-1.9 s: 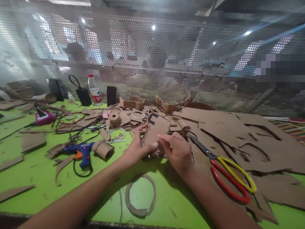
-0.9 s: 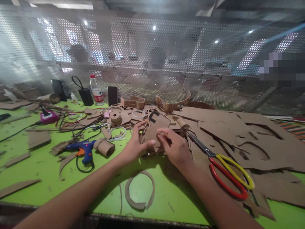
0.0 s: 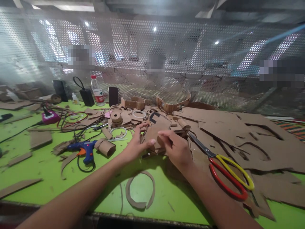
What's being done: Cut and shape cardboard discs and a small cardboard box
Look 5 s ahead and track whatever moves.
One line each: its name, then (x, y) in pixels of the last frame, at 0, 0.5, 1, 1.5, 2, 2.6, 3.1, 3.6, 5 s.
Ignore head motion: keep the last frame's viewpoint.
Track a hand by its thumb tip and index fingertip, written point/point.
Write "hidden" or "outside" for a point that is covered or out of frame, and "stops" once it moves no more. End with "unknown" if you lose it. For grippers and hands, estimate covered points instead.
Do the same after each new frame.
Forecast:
small cardboard box with black letters: (157, 128) (155, 127) (153, 126) (155, 127) (146, 124) (151, 125) (151, 126) (154, 129) (145, 127)
cardboard disc: (155, 138) (154, 140) (153, 136) (153, 138) (148, 131) (150, 136) (152, 136) (153, 141) (173, 127)
left hand: (156, 138)/(147, 125) (155, 137)/(146, 124) (150, 133)/(144, 121) (152, 136)/(146, 123) (145, 127)/(140, 120) (149, 135)/(140, 118) (149, 136)/(139, 115) (150, 130)/(146, 122) (136, 121)/(136, 120)
right hand: (163, 135)/(157, 135) (160, 137)/(156, 134) (166, 132)/(165, 127) (157, 139)/(158, 127) (196, 142)/(193, 140) (213, 162)/(210, 159) (158, 138)/(164, 126) (157, 140)/(164, 124) (180, 129)/(179, 140)

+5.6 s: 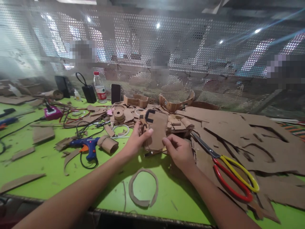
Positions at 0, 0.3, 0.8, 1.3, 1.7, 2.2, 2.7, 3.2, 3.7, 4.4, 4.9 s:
small cardboard box with black letters: (155, 127) (156, 128) (156, 130) (156, 130) (156, 130) (157, 128) (138, 125) (140, 134) stops
cardboard disc: (157, 139) (157, 141) (157, 142) (156, 143) (155, 143) (158, 138) (175, 130) hidden hidden hidden hidden
flat creased cardboard piece with a curved cut edge: hidden hidden hidden hidden hidden hidden hidden hidden (219, 130) (164, 121) (166, 126)
left hand: (155, 129)/(149, 121) (159, 136)/(150, 124) (159, 135)/(151, 125) (159, 133)/(153, 126) (156, 128)/(154, 125) (161, 140)/(151, 122) (140, 132)/(136, 114) (171, 136)/(161, 150) (165, 142)/(165, 140) (174, 130)/(165, 123) (173, 137)/(165, 129)
right hand: (163, 138)/(168, 149) (162, 139)/(167, 149) (162, 139)/(167, 150) (162, 140)/(169, 151) (162, 141)/(167, 151) (164, 139)/(171, 151) (178, 132)/(175, 132) (162, 164)/(152, 160) (215, 132)/(222, 127) (174, 130)/(169, 132) (178, 140)/(185, 155)

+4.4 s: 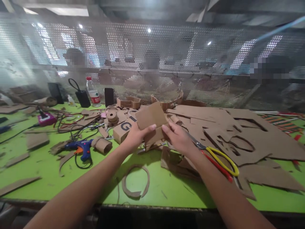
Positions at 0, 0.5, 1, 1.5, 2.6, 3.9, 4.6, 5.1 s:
flat creased cardboard piece with a curved cut edge: (152, 119) (153, 123) (146, 134) (152, 141) (171, 155) (165, 154) (152, 160) (158, 163)
left hand: (159, 126)/(154, 121) (159, 132)/(152, 126) (159, 146)/(155, 137) (154, 158)/(147, 148) (153, 175)/(154, 172) (153, 169)/(155, 170) (152, 166)/(150, 153) (144, 169)/(152, 139)
right hand: (160, 126)/(157, 129) (165, 135)/(171, 148) (180, 156)/(174, 155) (165, 178)/(167, 187) (159, 176)/(158, 184) (159, 169)/(167, 182) (176, 149)/(170, 139) (184, 161)/(180, 153)

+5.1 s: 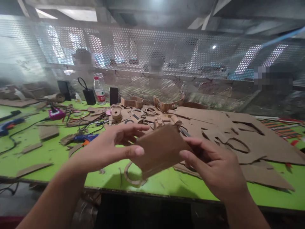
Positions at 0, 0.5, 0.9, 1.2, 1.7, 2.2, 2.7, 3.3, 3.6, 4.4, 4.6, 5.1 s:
flat creased cardboard piece with a curved cut edge: (158, 151) (165, 165) (160, 171) (161, 172) (159, 181) (158, 215) (163, 205) (163, 197) (162, 203) (159, 211) (160, 215) (160, 210)
left hand: (147, 152)/(153, 131) (160, 168)/(168, 167) (166, 170)/(166, 170) (166, 172)/(167, 172) (163, 182)/(165, 182) (167, 217)/(165, 218) (176, 210)/(173, 202) (174, 204)/(172, 199) (168, 206)/(170, 202) (168, 214)/(169, 209) (168, 219)/(170, 219) (166, 218)/(170, 218)
right hand: (180, 151)/(177, 144) (173, 165)/(174, 177) (169, 167)/(168, 178) (169, 166)/(170, 180) (169, 175)/(169, 187) (171, 207)/(172, 223) (175, 196)/(179, 210) (177, 191)/(176, 203) (172, 195)/(175, 208) (170, 200)/(173, 209) (172, 202)/(173, 211) (171, 198)/(176, 209)

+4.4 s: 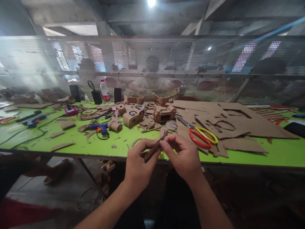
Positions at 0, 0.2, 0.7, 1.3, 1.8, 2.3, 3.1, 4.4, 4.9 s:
flat creased cardboard piece with a curved cut edge: (154, 148) (155, 149) (155, 150) (153, 148) (151, 143) (152, 149) (147, 155) (140, 143) (142, 145)
left hand: (159, 149)/(160, 146) (160, 150)/(161, 148) (159, 153)/(161, 151) (154, 149)/(157, 148) (149, 146)/(149, 145) (154, 151)/(156, 152) (143, 133)/(139, 134) (136, 128)/(132, 130) (138, 128)/(134, 131)
right hand: (161, 141)/(163, 147) (162, 142)/(163, 147) (163, 145)/(166, 149) (160, 143)/(157, 144) (161, 145)/(159, 147) (158, 143)/(159, 153) (161, 151)/(163, 161) unknown

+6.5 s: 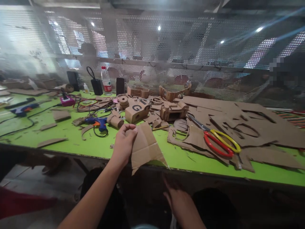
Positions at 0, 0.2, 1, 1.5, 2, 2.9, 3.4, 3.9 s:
flat creased cardboard piece with a curved cut edge: (145, 148) (146, 148) (147, 152) (148, 151) (150, 157) (157, 189) (151, 195) (151, 182)
left hand: (138, 129)/(134, 129) (139, 130)/(135, 129) (144, 133)/(138, 129) (146, 134)/(141, 128) (151, 147)/(145, 143) (149, 193)/(147, 197) (155, 192)/(149, 197) (153, 180)/(146, 189)
right hand: (168, 188)/(162, 185) (170, 185)/(167, 189) (163, 190)/(164, 189) (155, 196)/(157, 193) (176, 154)/(175, 149) (184, 183)/(181, 194) (182, 187)/(174, 188) (181, 175)/(178, 183)

